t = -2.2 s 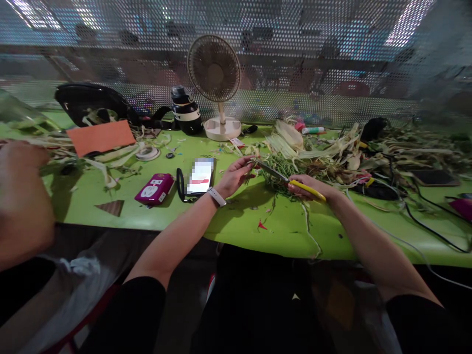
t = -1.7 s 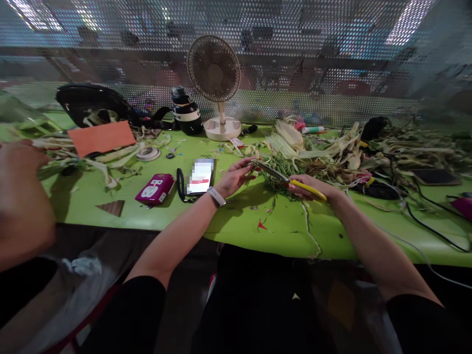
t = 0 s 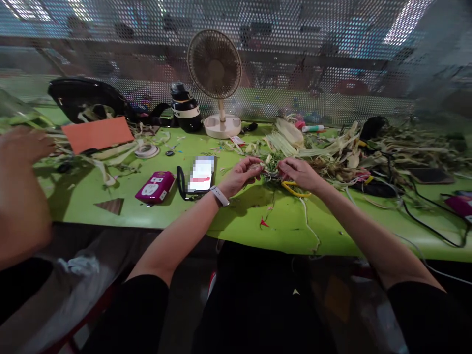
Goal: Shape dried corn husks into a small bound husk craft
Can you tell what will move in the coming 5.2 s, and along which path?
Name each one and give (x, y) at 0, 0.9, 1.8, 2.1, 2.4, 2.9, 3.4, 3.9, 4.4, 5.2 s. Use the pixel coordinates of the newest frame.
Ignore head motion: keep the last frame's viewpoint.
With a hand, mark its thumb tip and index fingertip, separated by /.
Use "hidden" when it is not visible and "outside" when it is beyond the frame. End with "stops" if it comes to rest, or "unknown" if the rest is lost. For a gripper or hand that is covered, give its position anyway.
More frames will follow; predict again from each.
scissors with red and yellow handles: (289, 185) (289, 185) (289, 185) (289, 185) (289, 185) (290, 181) (287, 178) (275, 171) stops
small bound corn husk craft: (265, 169) (264, 168) (262, 170) (263, 167) (261, 168) (249, 166) (242, 161) (231, 151) (237, 152) (237, 149)
left hand: (263, 170)/(261, 165) (263, 169)/(263, 169) (260, 167)/(257, 164) (264, 170)/(260, 166) (262, 168)/(257, 165) (253, 159)/(248, 156) (245, 153)/(242, 152) (235, 146)/(231, 144) (244, 152)/(238, 148) (242, 152)/(237, 148)
right hand: (276, 166)/(279, 172) (269, 162)/(273, 167) (263, 167)/(269, 173) (265, 167)/(269, 169) (263, 172)/(264, 175) (286, 179)/(292, 178) (290, 182)/(296, 179) (276, 174)/(283, 180) (272, 167)/(274, 184) (275, 164)/(273, 183)

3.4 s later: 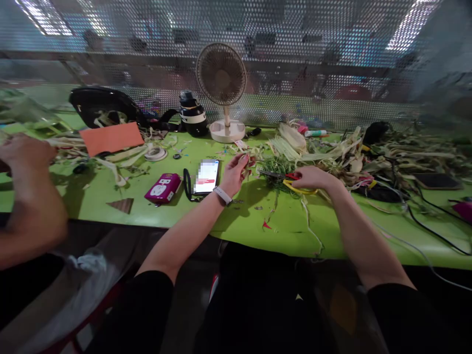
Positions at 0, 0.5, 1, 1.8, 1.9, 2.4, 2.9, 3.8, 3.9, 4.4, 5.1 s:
scissors with red and yellow handles: (289, 181) (278, 173) (278, 175) (278, 174) (274, 178) (271, 181) (271, 181) (281, 167) (286, 164) (281, 171) (278, 175)
small bound corn husk craft: (246, 164) (236, 154) (242, 155) (241, 153) (240, 153) (243, 156) (244, 157) (249, 159) (249, 161) (245, 154) (246, 157)
left hand: (249, 156)/(246, 155) (240, 150)/(236, 148) (248, 156)/(242, 152) (246, 155)/(242, 151) (247, 156)/(242, 151) (250, 160)/(244, 153) (252, 161)/(247, 154) (250, 160)/(248, 154) stops
right hand: (293, 186)/(299, 182) (279, 177)/(285, 183) (275, 170)/(277, 187) (278, 167)/(276, 186) (274, 173)/(274, 191) (266, 182)/(272, 194) (265, 183)/(272, 193) (271, 174)/(283, 181) (275, 170)/(288, 177) (272, 175)/(281, 183) (267, 173)/(274, 188)

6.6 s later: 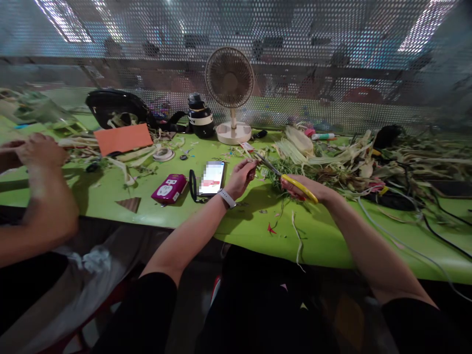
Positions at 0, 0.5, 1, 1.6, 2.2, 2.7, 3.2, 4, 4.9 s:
scissors with red and yellow handles: (286, 180) (285, 179) (287, 178) (294, 186) stops
small bound corn husk craft: (253, 163) (254, 164) (260, 167) (275, 174) (275, 174) (277, 174) (279, 176) (274, 179) (267, 167)
left hand: (258, 161)/(256, 164) (260, 163)/(257, 164) (261, 165)/(257, 159) (275, 179)/(273, 173) (272, 178)/(270, 175) (274, 179)/(268, 173) (278, 182)/(277, 178) (275, 183)/(270, 179) (262, 168)/(259, 168)
right hand: (278, 183)/(288, 189) (275, 184)/(286, 191) (284, 179)/(297, 182) (281, 164)/(289, 178) (278, 173)/(282, 176) (283, 169)/(283, 171) (281, 168)/(286, 176) (279, 168)/(283, 172) (287, 172)/(287, 166)

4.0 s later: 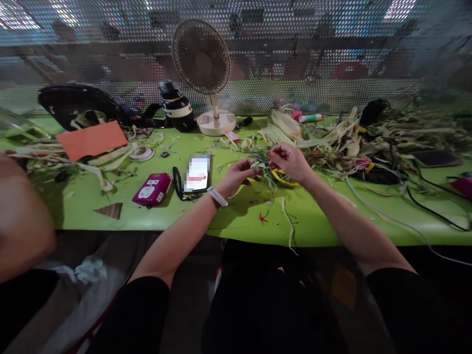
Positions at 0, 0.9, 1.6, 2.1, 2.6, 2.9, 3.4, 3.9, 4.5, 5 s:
scissors with red and yellow handles: (279, 176) (279, 176) (279, 176) (279, 176) (279, 176) (279, 176) (278, 172) (278, 171) (280, 159) (277, 163)
small bound corn husk craft: (261, 168) (252, 157) (256, 162) (260, 168) (255, 169) (256, 168) (243, 161) (243, 161) (239, 155) (235, 155)
left hand: (262, 172)/(257, 168) (248, 158)/(245, 158) (250, 159)/(246, 160) (262, 169)/(259, 168) (256, 160)/(252, 163) (255, 165)/(251, 161) (249, 156)/(242, 154) (246, 155)/(240, 153) (240, 151)/(235, 148) (236, 150)/(232, 146)
right hand: (264, 157)/(269, 160) (273, 159)/(273, 153) (261, 161)/(261, 162) (263, 164)/(263, 167) (266, 161)/(266, 165) (269, 156)/(269, 161) (276, 170)/(279, 168) (283, 177)/(286, 166) (273, 166)/(288, 166) (273, 171)/(282, 171)

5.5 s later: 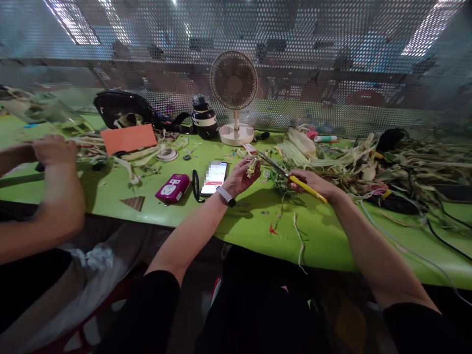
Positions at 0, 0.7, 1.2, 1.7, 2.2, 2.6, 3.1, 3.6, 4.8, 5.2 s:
scissors with red and yellow handles: (292, 179) (290, 180) (289, 179) (288, 179) (290, 174) (286, 188) (289, 191) stops
small bound corn husk craft: (251, 166) (249, 165) (249, 163) (250, 163) (252, 166) (257, 170) (266, 176) (274, 180) (277, 176) (280, 185)
left hand: (255, 161)/(251, 159) (252, 161)/(250, 159) (251, 159)/(249, 154) (251, 160)/(247, 157) (253, 159)/(249, 158) (268, 169)/(259, 169) (269, 167)/(264, 169) (273, 174)/(268, 175) (272, 176)/(264, 172) (279, 184)/(276, 177)
right hand: (286, 191)/(291, 186) (284, 192)/(291, 187) (282, 190)/(292, 187) (281, 190)/(292, 188) (281, 182)/(294, 184) (285, 190)/(289, 187) (269, 185)/(274, 185) (276, 176)/(278, 181) (285, 166)/(283, 170) (279, 174)/(285, 180)

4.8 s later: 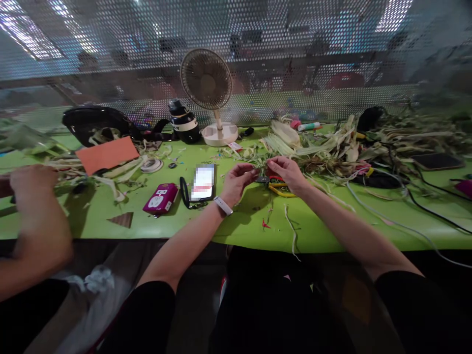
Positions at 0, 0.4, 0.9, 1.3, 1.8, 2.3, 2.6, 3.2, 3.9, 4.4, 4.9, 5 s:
small bound corn husk craft: (263, 172) (267, 180) (266, 175) (265, 176) (268, 177) (262, 176) (262, 180) (264, 191) (265, 191) (264, 189) (264, 180) (265, 177)
left hand: (258, 172)/(250, 169) (265, 179)/(262, 173) (264, 176)/(260, 169) (263, 173)/(260, 176) (265, 179)/(264, 177) (263, 171)/(258, 177) (265, 176)/(260, 183) (269, 183)/(265, 191) (270, 185)/(264, 192) (269, 183)/(262, 189) (268, 173)/(263, 178) (270, 169)/(267, 173)
right hand: (268, 160)/(269, 165) (263, 170)/(272, 174) (265, 167)/(268, 171) (267, 164)/(266, 166) (269, 152)/(273, 159) (254, 158)/(257, 163) (259, 158)/(264, 163) (260, 140)/(263, 143) (296, 131)/(292, 133) (293, 139)/(292, 142) (296, 140)/(293, 144) (297, 138)/(294, 142)

